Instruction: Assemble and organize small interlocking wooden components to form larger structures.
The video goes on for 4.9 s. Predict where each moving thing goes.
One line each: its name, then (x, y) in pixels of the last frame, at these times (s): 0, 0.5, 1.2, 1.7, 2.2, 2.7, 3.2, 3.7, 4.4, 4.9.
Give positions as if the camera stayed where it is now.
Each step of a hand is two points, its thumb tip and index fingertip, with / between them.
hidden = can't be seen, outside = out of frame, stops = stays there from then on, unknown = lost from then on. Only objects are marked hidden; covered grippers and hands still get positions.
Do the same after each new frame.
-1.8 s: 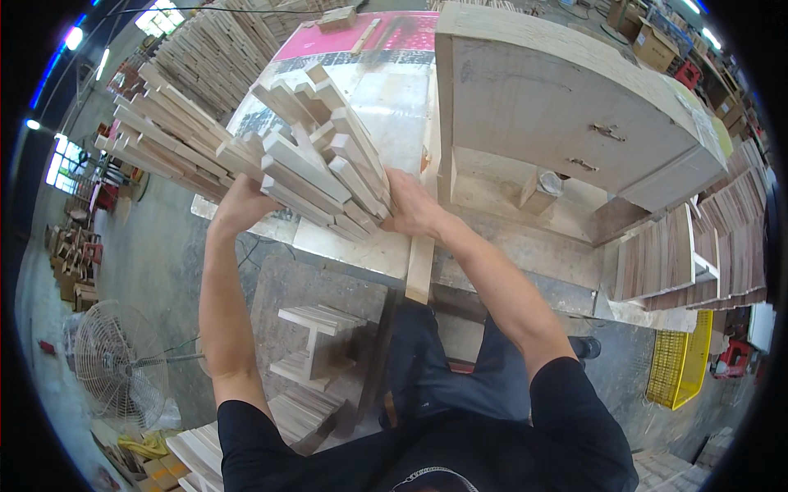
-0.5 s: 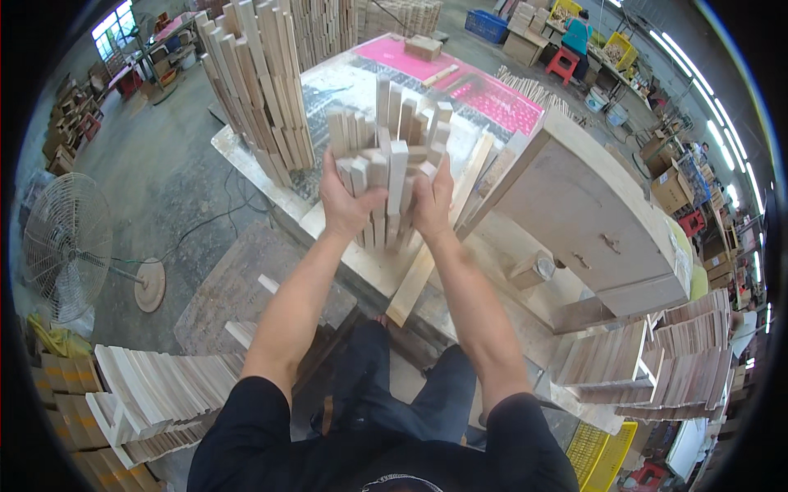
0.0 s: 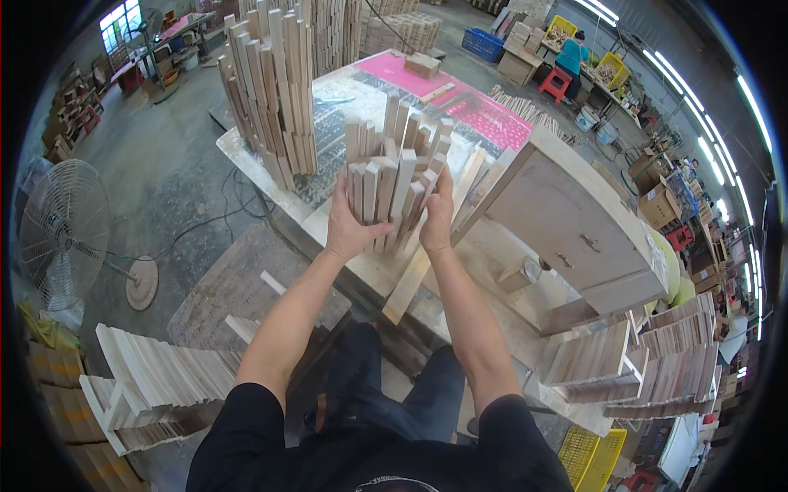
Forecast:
stack of nested wooden cross stands: (394, 172) (392, 170) (424, 125) (422, 87) (447, 145) stops
H-shaped wooden frame: (261, 307) (261, 307) (261, 307) (261, 307) (261, 307) (261, 307) (266, 294) (464, 388) (483, 377) (497, 356)
H-shaped wooden frame: (633, 362) (633, 362) (633, 362) (633, 362) (633, 362) (637, 348) (642, 425) (478, 388) (488, 379) (507, 363)
left hand: (394, 227)/(343, 170) (397, 246)/(341, 200) (423, 184)/(387, 148) (424, 155)/(410, 133) (323, 233)/(315, 213) (256, 319)/(246, 314) (252, 311)/(245, 310) (419, 377)/(436, 382) (454, 344)/(467, 376) (467, 324)/(475, 355)
right hand: (430, 191)/(444, 160) (405, 247)/(421, 217) (421, 355)/(437, 323) (600, 421)/(611, 407) (640, 376)/(642, 367) (641, 359)/(645, 357) (609, 425)/(615, 415) (484, 393)/(474, 393) (497, 395)/(488, 394) (507, 376)/(497, 374)

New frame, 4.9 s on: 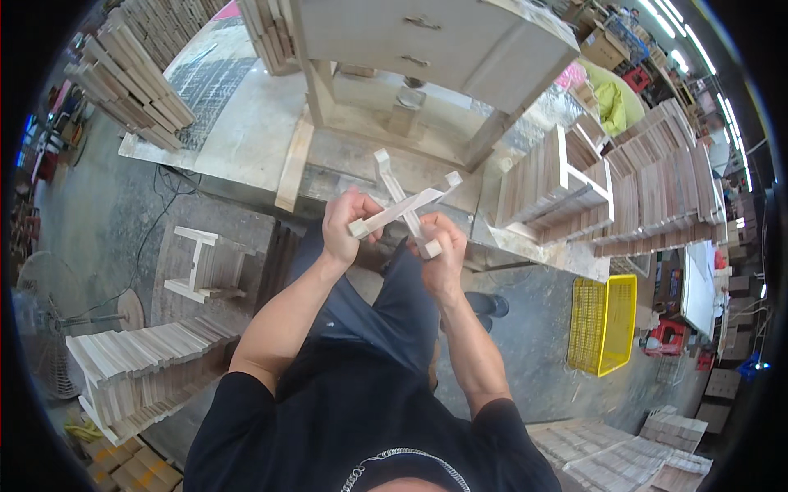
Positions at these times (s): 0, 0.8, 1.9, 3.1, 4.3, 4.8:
H-shaped wooden frame: (404, 207) (407, 114) (413, 107) (269, 131) (249, 129) (249, 129)
H-shaped wooden frame: (406, 207) (421, 120) (421, 111) (273, 131) (249, 132) (249, 132)
H-shaped wooden frame: (195, 263) (195, 263) (195, 263) (195, 263) (196, 262) (347, 257)
H-shaped wooden frame: (587, 180) (587, 180) (587, 180) (587, 180) (418, 258) (357, 253)
left hand: (347, 181)/(380, 215) (394, 117)/(383, 119) (396, 104)/(384, 102) (236, 166)/(241, 165) (196, 274)/(194, 277) (295, 250)/(325, 277)
right hand: (427, 226)/(415, 228) (418, 131)/(428, 134) (469, 294)/(478, 285) (601, 219)/(601, 206) (421, 295)/(423, 284) (381, 267)/(366, 273)

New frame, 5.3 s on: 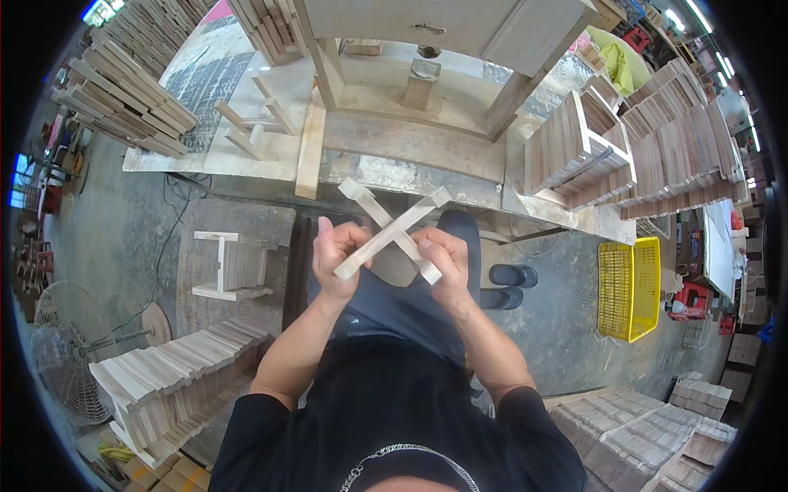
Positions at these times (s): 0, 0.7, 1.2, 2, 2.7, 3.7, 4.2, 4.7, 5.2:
H-shaped wooden frame: (257, 122) (257, 122) (257, 122) (257, 122) (257, 122) (257, 122) (273, 125) (276, 122) (254, 121)
H-shaped wooden frame: (393, 231) (407, 189) (419, 115) (417, 79) (418, 80) (244, 86) (259, 115) (265, 109) (248, 111)
H-shaped wooden frame: (392, 230) (408, 189) (427, 118) (433, 82) (432, 81) (249, 84) (264, 114) (271, 109) (252, 113)
left hand: (316, 219)/(363, 252) (324, 183)/(374, 212) (384, 126)/(394, 127) (406, 81)/(395, 79) (407, 82)/(392, 80) (242, 160)/(217, 146) (275, 143)/(252, 139) (271, 147)/(257, 141) (233, 192)/(219, 181)
right hand: (419, 244)/(405, 246) (438, 202)/(414, 214) (456, 125)/(433, 136) (484, 162)/(466, 166) (493, 248)/(490, 249) (274, 71)/(280, 65) (287, 113)/(302, 108) (308, 159)/(315, 134) (632, 163)/(634, 144)

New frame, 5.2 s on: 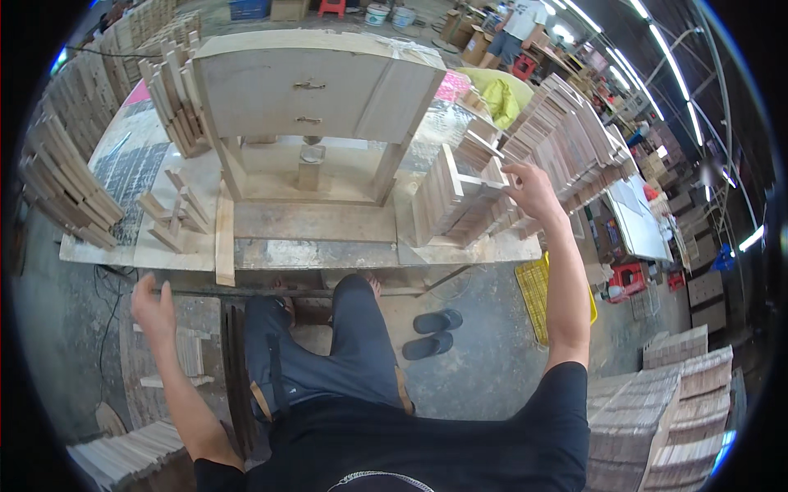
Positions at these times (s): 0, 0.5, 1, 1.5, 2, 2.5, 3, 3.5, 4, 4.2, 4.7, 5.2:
H-shaped wooden frame: (166, 357) (172, 361) (125, 357) (307, 316) (299, 289) (300, 192) (300, 165) (302, 163) (298, 164) (287, 176) (219, 263) (155, 200)
H-shaped wooden frame: (483, 182) (510, 151) (295, 302) (306, 317) (301, 288) (303, 192) (316, 166) (318, 165) (312, 166) (299, 177) (228, 258) (159, 196)
left hand: (162, 289)/(148, 278) (175, 371)/(170, 373) (134, 380)/(142, 372) (250, 328)/(288, 339) (242, 301)/(286, 312) (285, 221)/(279, 211) (293, 174)/(286, 173) (296, 170)/(287, 169) (290, 172)/(281, 169) (277, 187)/(271, 182) (205, 272)/(214, 275) (185, 246)/(149, 239)
right hand: (509, 187)/(507, 169) (529, 186)/(530, 172) (330, 322)/(332, 317) (331, 327)/(324, 330) (326, 299)/(318, 308) (308, 216)/(314, 216) (321, 183)/(330, 179) (405, 321)/(413, 312) (427, 327)/(434, 317) (419, 344)/(423, 334) (300, 265)/(279, 241) (179, 162)/(186, 151)

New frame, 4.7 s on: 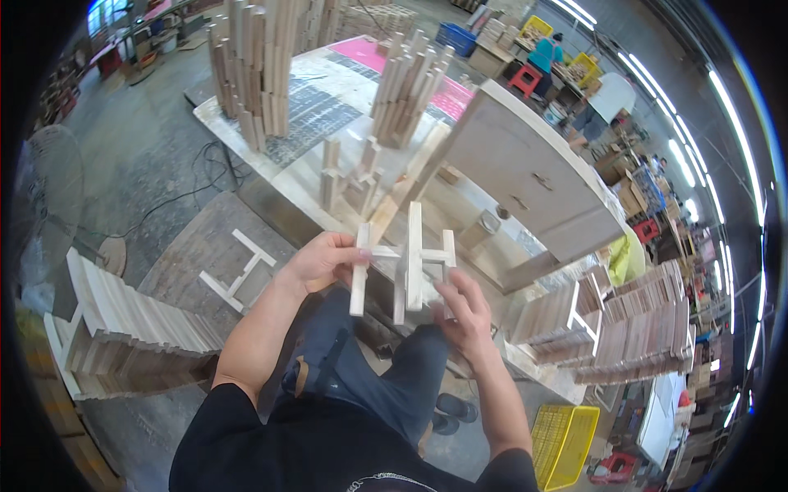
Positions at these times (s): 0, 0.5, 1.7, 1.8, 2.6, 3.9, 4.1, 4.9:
H-shaped wooden frame: (352, 182) (352, 182) (338, 180) (337, 179) (358, 181) stops
H-shaped wooden frame: (401, 256) (358, 155) (346, 164) (345, 164) (357, 164) stops
H-shaped wooden frame: (411, 258) (364, 156) (350, 169) (348, 170) (360, 169) stops
H-shaped wooden frame: (241, 273) (241, 273) (241, 273) (241, 273) (248, 271) (444, 328) (437, 328) (432, 316)
H-shaped wooden frame: (586, 326) (586, 326) (586, 326) (586, 326) (596, 310) (451, 330) (442, 326) (439, 313)
left hand: (365, 247)/(367, 254) (346, 209)/(314, 176) (331, 208)/(323, 190) (327, 206)/(319, 188) (242, 287)/(229, 273) (386, 300)/(405, 335) (382, 296)/(402, 334) (363, 278)/(398, 315)
right hand: (442, 300)/(449, 274) (396, 146)/(405, 142) (392, 298)/(399, 278) (419, 307)/(424, 290) (601, 340)/(604, 333) (453, 348)/(431, 345) (445, 344)/(426, 344) (440, 333)/(423, 335)

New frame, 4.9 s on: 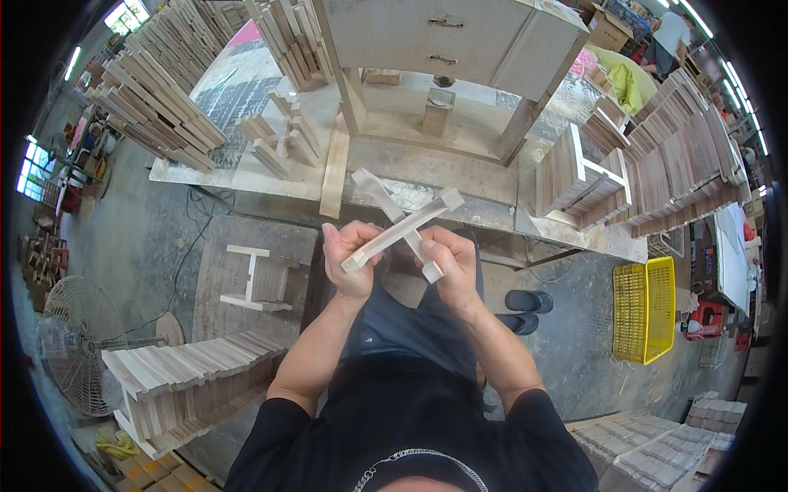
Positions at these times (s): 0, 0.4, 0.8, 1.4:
H-shaped wooden frame: (401, 230) (396, 226) (398, 218) (420, 113)
H-shaped wooden frame: (399, 224) (400, 223) (408, 217) (436, 128)
left hand: (315, 227)/(377, 244) (318, 229)/(376, 240) (335, 213)/(386, 238) (414, 149)/(407, 142)
right hand: (427, 243)/(413, 252) (428, 240)/(411, 246) (439, 233)/(419, 240) (440, 155)/(440, 156)

